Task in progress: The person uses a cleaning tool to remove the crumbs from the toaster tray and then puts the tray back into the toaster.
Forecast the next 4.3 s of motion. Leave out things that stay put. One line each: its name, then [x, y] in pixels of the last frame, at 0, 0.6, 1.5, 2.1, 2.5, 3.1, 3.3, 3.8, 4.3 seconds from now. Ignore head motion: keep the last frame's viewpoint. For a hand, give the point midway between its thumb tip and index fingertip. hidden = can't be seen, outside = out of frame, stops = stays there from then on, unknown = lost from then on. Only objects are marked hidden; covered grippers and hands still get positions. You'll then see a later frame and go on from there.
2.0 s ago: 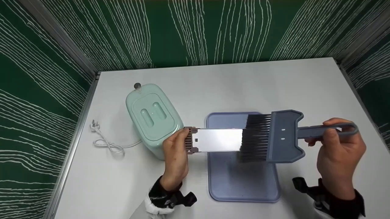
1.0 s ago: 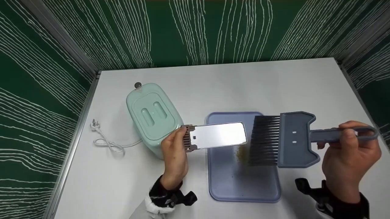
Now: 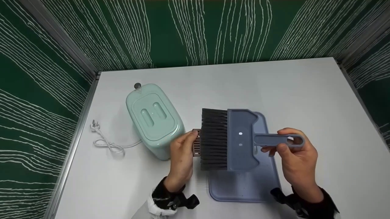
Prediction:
blue-grey hand brush: [243, 140] [249, 139] [268, 137] [277, 135] [283, 135] [284, 138] [284, 140] [281, 133] [253, 137]
metal toaster crumb tray: [197, 143] [204, 143] [216, 142] [216, 142] [214, 140] [212, 137] [212, 136] [214, 137] [203, 142]
left hand: [207, 131] [206, 130] [202, 130] [201, 129] [198, 128] [195, 127] [194, 126] [197, 127] [207, 131]
right hand: [285, 136] [289, 133] [310, 128] [320, 126] [326, 124] [326, 125] [329, 126] [332, 126] [299, 131]

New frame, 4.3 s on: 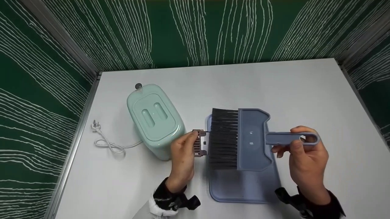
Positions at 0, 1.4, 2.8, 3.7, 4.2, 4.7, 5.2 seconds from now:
blue-grey hand brush: [253, 139] [272, 134] [286, 133] [287, 141] [295, 144] [277, 137] [249, 137]
metal toaster crumb tray: [204, 143] [217, 142] [216, 140] [215, 138] [215, 137] [215, 137] [202, 141]
left hand: [207, 132] [203, 131] [201, 130] [198, 129] [198, 129] [199, 128] [205, 131]
right hand: [300, 133] [317, 126] [331, 123] [330, 126] [343, 128] [330, 128] [294, 135]

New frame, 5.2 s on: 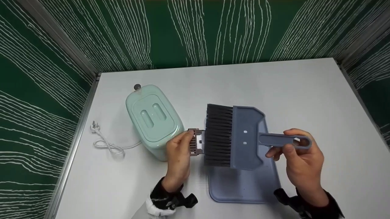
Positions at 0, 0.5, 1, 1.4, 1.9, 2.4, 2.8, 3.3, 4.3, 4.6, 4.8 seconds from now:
blue-grey hand brush: [247, 138] [250, 140] [266, 136] [276, 135] [285, 135] [286, 140] [285, 143] [292, 142] [253, 144] [248, 143] [249, 143]
metal toaster crumb tray: [200, 142] [204, 144] [215, 142] [215, 142] [215, 141] [214, 139] [212, 136] [212, 136] [204, 144] stops
left hand: [203, 131] [205, 133] [202, 131] [201, 131] [200, 130] [197, 130] [195, 128] [195, 128] [208, 134] stops
right hand: [292, 136] [293, 135] [309, 130] [320, 128] [328, 127] [327, 128] [328, 130] [341, 133] [301, 139] [292, 139] [292, 140]

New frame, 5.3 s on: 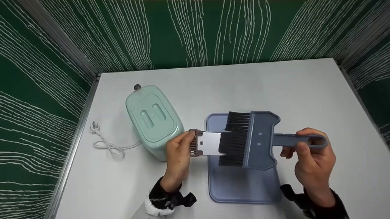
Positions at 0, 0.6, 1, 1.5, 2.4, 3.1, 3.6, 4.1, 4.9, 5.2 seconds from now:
blue-grey hand brush: [262, 140] [276, 136] [282, 135] [288, 137] [286, 141] [284, 144] [283, 144] [287, 140] [310, 125] [317, 122]
metal toaster crumb tray: [214, 144] [216, 142] [216, 142] [216, 142] [214, 139] [213, 138] [213, 133] stops
left hand: [204, 132] [202, 130] [202, 131] [202, 130] [198, 130] stops
right hand: [305, 135] [321, 129] [327, 128] [333, 128] [328, 128] [325, 130] [324, 130] [328, 132] [348, 134] [355, 133]

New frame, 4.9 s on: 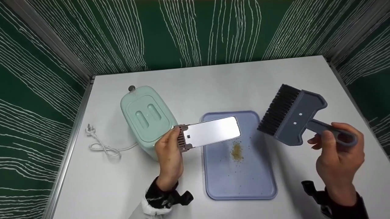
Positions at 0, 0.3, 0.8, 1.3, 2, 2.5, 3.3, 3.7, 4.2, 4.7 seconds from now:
blue-grey hand brush: [300, 119] [308, 116] [313, 106] [313, 115] [312, 123] [311, 127] stops
metal toaster crumb tray: [210, 133] [210, 132] [211, 133] [211, 133] [211, 132] [211, 133] [212, 133] [215, 130] [221, 127] [220, 115]
left hand: [189, 126] [190, 126] [191, 127] [192, 127] [192, 126] [192, 127] [192, 127] [195, 127] [198, 128] [205, 130]
right hand: [337, 126] [343, 125] [344, 128] [342, 129] [339, 141] [332, 151] [324, 148] [303, 135] [271, 132] [249, 138]

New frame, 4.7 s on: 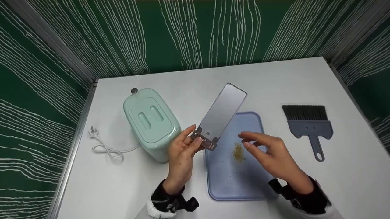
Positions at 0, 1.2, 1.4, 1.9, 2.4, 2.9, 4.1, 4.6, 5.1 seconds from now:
metal toaster crumb tray: [221, 116] [213, 115] [213, 115] [219, 113] [216, 120] [213, 134] [204, 166] [201, 173] [194, 177]
left hand: [207, 132] [219, 145] [221, 145] [209, 134] [163, 118] [150, 124] stops
right hand: [249, 138] [233, 141] [233, 140] [238, 137] [238, 141] [236, 150] [230, 173] [226, 178] [219, 183]

